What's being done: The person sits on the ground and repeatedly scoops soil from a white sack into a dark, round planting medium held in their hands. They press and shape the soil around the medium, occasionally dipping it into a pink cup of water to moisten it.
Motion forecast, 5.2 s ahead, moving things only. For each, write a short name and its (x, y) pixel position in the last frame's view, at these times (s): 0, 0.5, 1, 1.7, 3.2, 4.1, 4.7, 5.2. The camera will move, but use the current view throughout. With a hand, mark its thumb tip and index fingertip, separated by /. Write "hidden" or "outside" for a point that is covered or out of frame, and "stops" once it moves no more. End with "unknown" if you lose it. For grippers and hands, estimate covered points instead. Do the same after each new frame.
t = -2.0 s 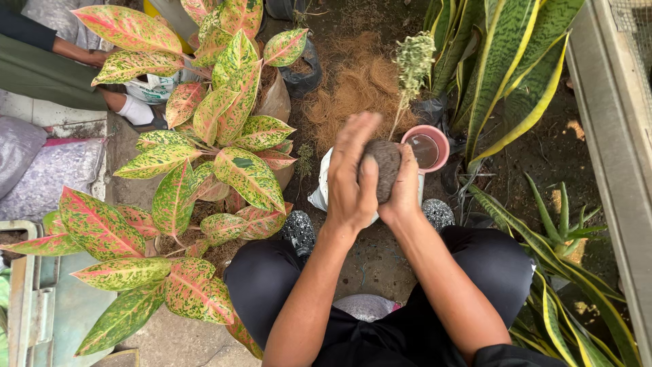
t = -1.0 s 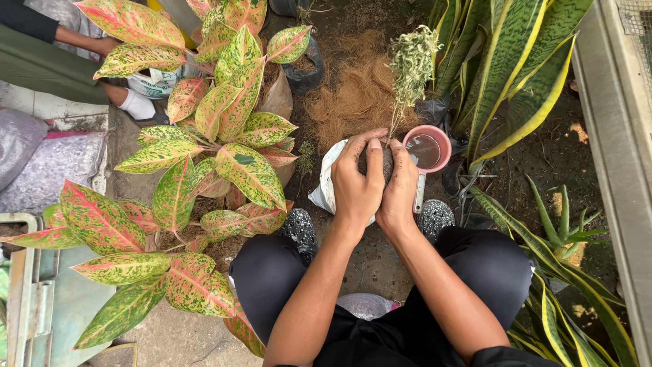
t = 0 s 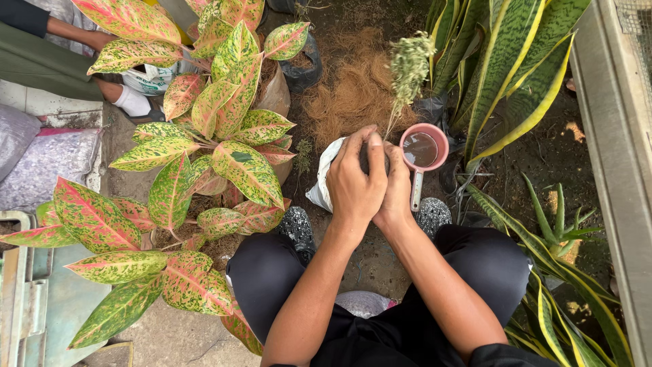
soil ball with small variegated plant: (375, 163) (378, 169) (379, 171) (379, 168) (383, 174) stops
left hand: (374, 140)/(372, 129) (363, 122)/(380, 125) (376, 140)/(376, 148) (376, 140)/(369, 134) (408, 170)/(407, 151) (406, 172)/(402, 153) (404, 160)/(397, 149) (407, 162)/(403, 150)
right hand: (392, 147)/(373, 145) (404, 140)/(381, 138) (416, 148)/(401, 135) (401, 135)/(376, 136) (410, 150)/(390, 147) (399, 148)/(382, 150) (402, 147)/(381, 145) (405, 144)/(379, 141)

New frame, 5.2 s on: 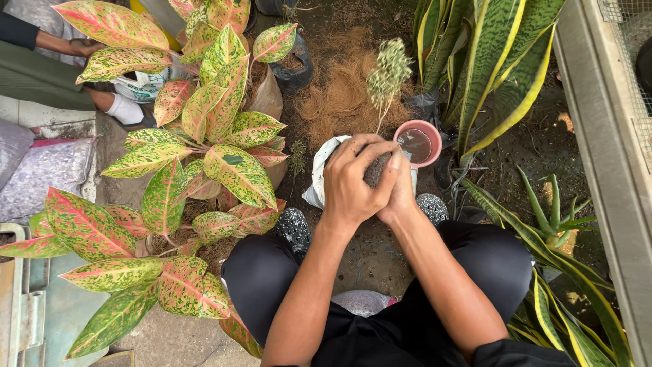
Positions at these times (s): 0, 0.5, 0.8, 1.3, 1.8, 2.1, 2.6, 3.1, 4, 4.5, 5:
soil ball with small variegated plant: (375, 169) (361, 173) (368, 175) (364, 171) (371, 163) (378, 166) (375, 169) (382, 172) stops
left hand: (394, 159)/(391, 147) (319, 128)/(344, 122) (347, 135)/(369, 132) (341, 131)/(364, 135) (380, 151)/(361, 131) (405, 169)/(392, 144) (389, 165)/(386, 152) (388, 190)/(392, 149) (381, 186)/(389, 163) (383, 181)/(389, 162) (386, 188)/(394, 162)
right hand: (395, 141)/(368, 139) (391, 133)/(357, 139) (405, 132)/(374, 120) (430, 135)/(409, 124) (393, 140)/(374, 143) (405, 143)/(380, 139) (400, 143)/(386, 146) (406, 140)/(388, 136) (395, 146)/(379, 148) (391, 146)/(379, 148) (400, 145)/(381, 139)

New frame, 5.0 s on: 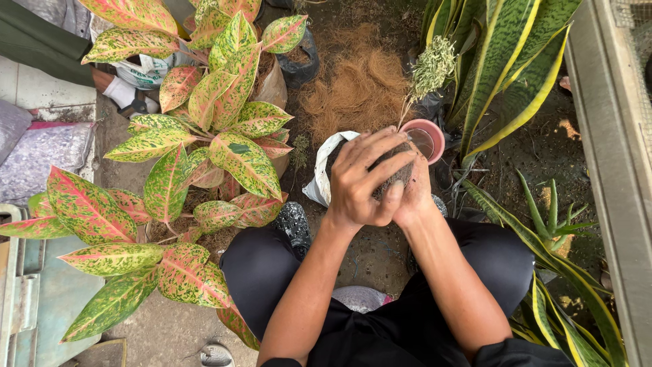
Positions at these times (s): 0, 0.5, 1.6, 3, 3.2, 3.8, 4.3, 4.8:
soil ball with small variegated plant: (389, 168) (381, 170) (384, 165) (384, 166) (384, 167) (378, 166) (377, 165) (395, 163)
left hand: (398, 180)/(407, 155) (334, 124)/(367, 107) (388, 148)/(389, 129) (393, 150)/(386, 117) (336, 134)/(369, 103) (389, 141)/(384, 136) (348, 121)/(363, 118) (362, 166)/(355, 161)
right hand: (410, 140)/(392, 134) (410, 141)/(374, 132) (404, 132)/(388, 133) (405, 139)/(390, 136) (407, 137)/(382, 136) (414, 132)/(387, 126) (399, 135)/(369, 137) (417, 139)/(389, 135)

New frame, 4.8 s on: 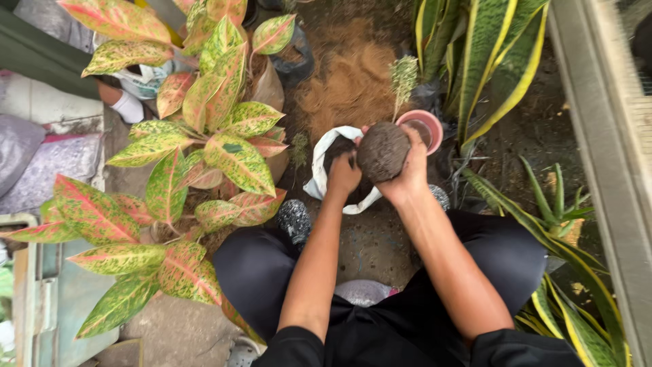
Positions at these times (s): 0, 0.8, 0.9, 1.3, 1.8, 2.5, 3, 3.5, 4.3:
left hand: (357, 159)/(351, 154) (378, 184)/(348, 158) (381, 183)/(347, 157) (382, 183)/(343, 156) (378, 185)/(342, 159) (368, 180)/(344, 164) (342, 160)/(348, 159) (346, 159)/(345, 159) (348, 165)/(342, 164)

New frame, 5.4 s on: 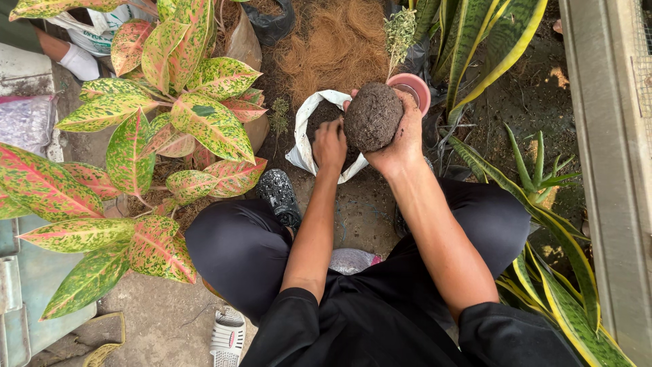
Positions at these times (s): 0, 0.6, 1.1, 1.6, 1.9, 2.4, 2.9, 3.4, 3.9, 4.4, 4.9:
left hand: (343, 131)/(338, 125) (335, 131)/(335, 127) (339, 129)/(336, 134) (342, 130)/(338, 142) (340, 134)/(341, 142) (335, 127)/(332, 127) (338, 147)/(330, 136) (332, 139)/(331, 134) (331, 148)/(321, 125) (329, 137)/(324, 133) (341, 134)/(334, 115)

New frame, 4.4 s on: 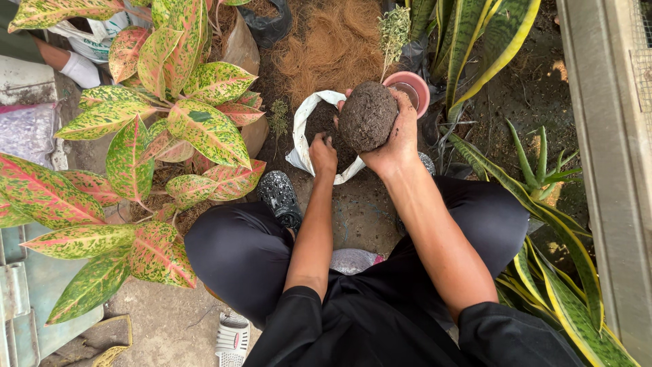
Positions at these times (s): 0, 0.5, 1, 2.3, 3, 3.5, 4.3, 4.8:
left hand: (328, 138)/(323, 134) (340, 135)/(333, 116) (331, 132)/(330, 128) (340, 141)/(333, 126) (349, 162)/(337, 148) (342, 144)/(336, 139) (332, 138)/(333, 140) (340, 146)/(316, 126)

